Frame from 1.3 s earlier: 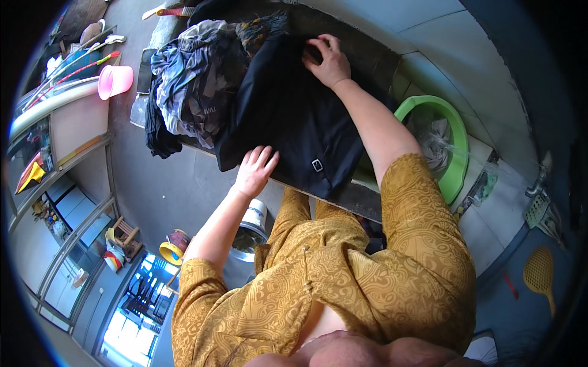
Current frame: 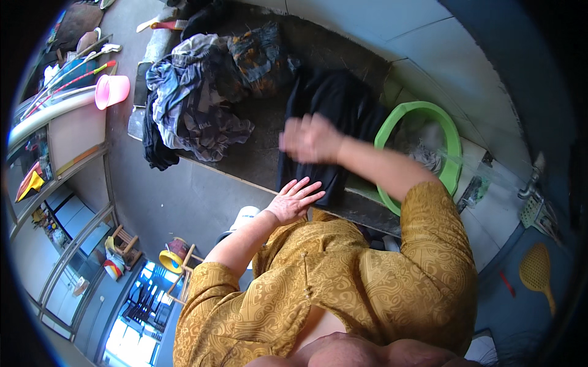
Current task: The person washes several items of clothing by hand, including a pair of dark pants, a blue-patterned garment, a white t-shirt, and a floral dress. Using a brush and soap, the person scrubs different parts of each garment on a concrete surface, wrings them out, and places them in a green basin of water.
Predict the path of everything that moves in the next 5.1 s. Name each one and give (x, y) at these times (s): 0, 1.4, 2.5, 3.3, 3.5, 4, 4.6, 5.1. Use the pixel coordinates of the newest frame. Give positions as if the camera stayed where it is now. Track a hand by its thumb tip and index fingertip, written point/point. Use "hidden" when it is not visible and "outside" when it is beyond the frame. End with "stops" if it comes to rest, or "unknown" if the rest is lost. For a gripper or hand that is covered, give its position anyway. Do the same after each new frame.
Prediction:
dark pants: (329, 115) (299, 122) (327, 106) (326, 128) (333, 122) (327, 111) (407, 127) (413, 134)
wooden scrub brush: hidden (348, 52) (348, 52) (348, 52) (348, 52) (348, 52) (346, 40) (333, 45)
left hand: (305, 211)/(322, 193) (277, 168)/(286, 159) (327, 118)/(325, 113) (349, 90)/(345, 87) (329, 130)/(326, 121) (326, 85)/(313, 83) (338, 72)/(345, 60) (402, 104)/(387, 85)
right hand: (295, 150)/(286, 141) (320, 121)/(333, 100) (333, 121)/(337, 118) (352, 93)/(353, 95) (328, 132)/(336, 129) (329, 127)/(345, 102) (408, 140)/(420, 135) (412, 148)/(425, 132)

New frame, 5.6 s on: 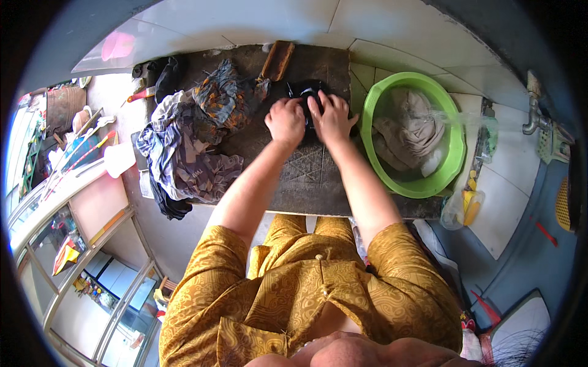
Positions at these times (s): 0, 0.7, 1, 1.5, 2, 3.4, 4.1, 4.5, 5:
dark pants: (306, 99) (308, 132) (314, 107) (317, 106) (314, 131) (410, 116) (392, 114) (389, 120) (389, 120)
blue-patterned garment: (184, 154) (184, 154) (184, 154) (184, 154) (184, 154) (184, 154) (186, 165) (106, 209) (268, 157)
wooden scrub brush: (277, 61) (277, 61) (277, 61) (277, 61) (277, 61) (277, 61) (277, 61) (270, 67) (330, 153)
left hand: (299, 107)/(298, 100) (312, 146)/(313, 138) (311, 97)/(305, 92) (315, 98)/(311, 95) (317, 145)/(316, 138) (228, 118)/(210, 103) (170, 128)/(162, 127) (100, 178)/(105, 185) (296, 204)/(297, 195)
right hand: (308, 104)/(323, 93) (315, 143)/(318, 139) (317, 97)/(323, 91) (318, 98)/(324, 92) (318, 138)/(320, 140) (473, 121)/(467, 120) (385, 127)/(390, 120) (297, 68)/(262, 58) (322, 144)/(311, 134)

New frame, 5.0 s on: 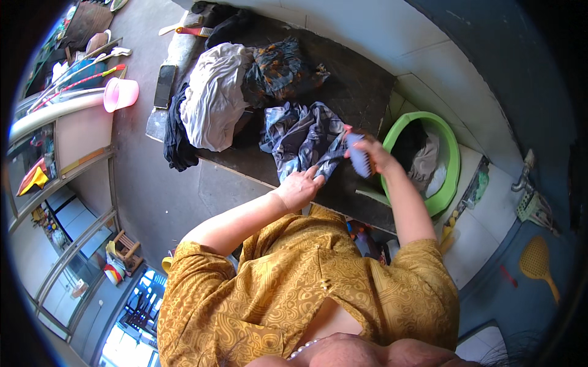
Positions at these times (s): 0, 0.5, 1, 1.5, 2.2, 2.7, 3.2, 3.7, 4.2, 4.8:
blue-patterned garment: (303, 138) (313, 141) (419, 194) (315, 124) (303, 127) (302, 128) (302, 130) (300, 139) (305, 137) (329, 140)
wooden scrub brush: (359, 155) (363, 154) (529, 231) (345, 202) hidden hidden hidden (325, 80) (333, 103) hidden
left hand: (314, 189)/(318, 181) (282, 164)/(276, 155) (217, 44)/(202, 20) (257, 181)/(256, 163) (297, 214)/(300, 207) (298, 213)/(302, 207) (301, 212)/(303, 206) (277, 180)/(267, 182) (277, 189)/(273, 178) (311, 206)/(310, 203)
right hand: (357, 145)/(346, 133) (357, 159)/(365, 144) (535, 205)/(548, 187) (332, 201)/(338, 178) (307, 184)/(300, 169) (323, 178)/(312, 169) (314, 156)/(306, 144) (309, 62)/(323, 56) (319, 85)/(321, 88) (316, 186)/(305, 180)

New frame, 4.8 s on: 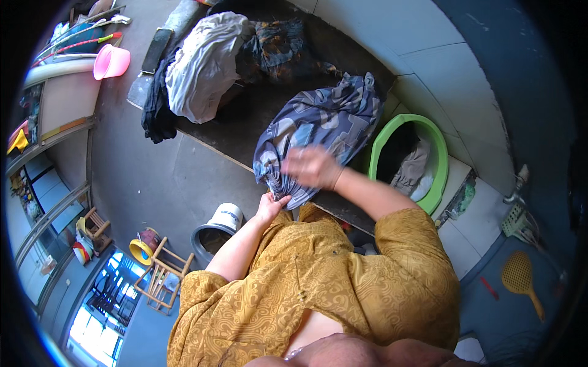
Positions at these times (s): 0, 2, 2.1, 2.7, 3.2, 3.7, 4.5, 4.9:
blue-patterned garment: (317, 130) (304, 114) (305, 112) (302, 121) (318, 123) (314, 139) (337, 138) (356, 133)
wooden scrub brush: hidden hidden hidden (340, 74) (339, 68) (337, 60) (348, 55) (348, 55)
left hand: (289, 197)/(289, 194) (273, 201)/(286, 196) (274, 206)/(287, 200) (265, 174)/(243, 157) (283, 195)/(280, 194) (283, 194)/(277, 191) (308, 124)/(303, 115) (345, 106)/(345, 106)
right hand: (299, 175)/(289, 167) (300, 131)/(296, 119) (290, 147)/(282, 136) (333, 79)/(349, 52) (299, 164)/(287, 156) (322, 117)/(335, 74) (337, 161)/(345, 130) (378, 172)/(386, 142)

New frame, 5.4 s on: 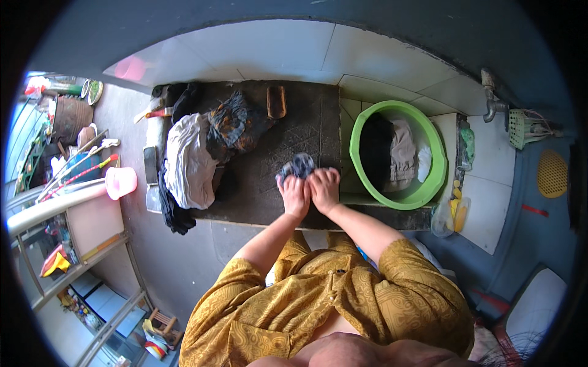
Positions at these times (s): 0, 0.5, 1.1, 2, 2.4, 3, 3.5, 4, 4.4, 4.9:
blue-patterned garment: (300, 168) (303, 166) (304, 177) (307, 176) (311, 155) (307, 181) (313, 167) (315, 172) (313, 147) (318, 173)
left hand: (307, 184)/(304, 178) (302, 168)/(299, 162) (308, 184)/(307, 180) (309, 179)/(307, 174) (309, 151)/(304, 149) (311, 187)/(312, 184) (307, 164)/(296, 157) (320, 175)/(318, 174) (321, 164)/(320, 167) (309, 174)/(301, 163)
right hand: (306, 183)/(308, 178) (308, 170)/(309, 164) (309, 186)/(311, 181) (313, 181)/(316, 175) (316, 155)/(319, 152) (312, 187)/(314, 185) (319, 166)/(337, 154) (322, 158)/(324, 172) (318, 148)/(327, 155) (323, 175)/(327, 156)

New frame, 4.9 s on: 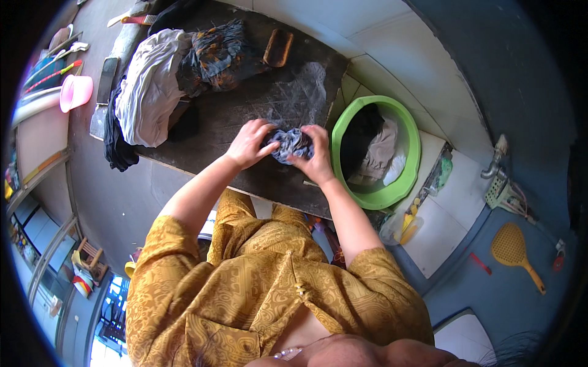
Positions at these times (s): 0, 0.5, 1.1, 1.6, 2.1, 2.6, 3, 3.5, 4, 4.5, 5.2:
blue-patterned garment: (288, 145) (352, 137) (336, 149) (324, 135) (283, 115) (286, 106) (295, 103) (290, 109) (292, 98) (288, 118) (288, 127)
left hand: (278, 143)/(273, 128) (344, 167)/(340, 163) (339, 167)/(340, 161) (317, 101)/(326, 106) (287, 133)/(283, 120) (286, 126)/(286, 119) (296, 98)/(292, 94) (290, 103)/(286, 98) (290, 92)/(286, 89) (290, 129)/(289, 126) (290, 111)/(289, 108)
right hand: (293, 149)/(305, 131) (383, 148)/(384, 148) (339, 146)/(343, 142) (338, 152)/(336, 136) (283, 134)/(286, 129) (289, 128)/(292, 125) (299, 98)/(303, 97) (294, 106)/(298, 105) (295, 95)/(313, 87) (303, 117)/(299, 129) (286, 117)/(296, 106)

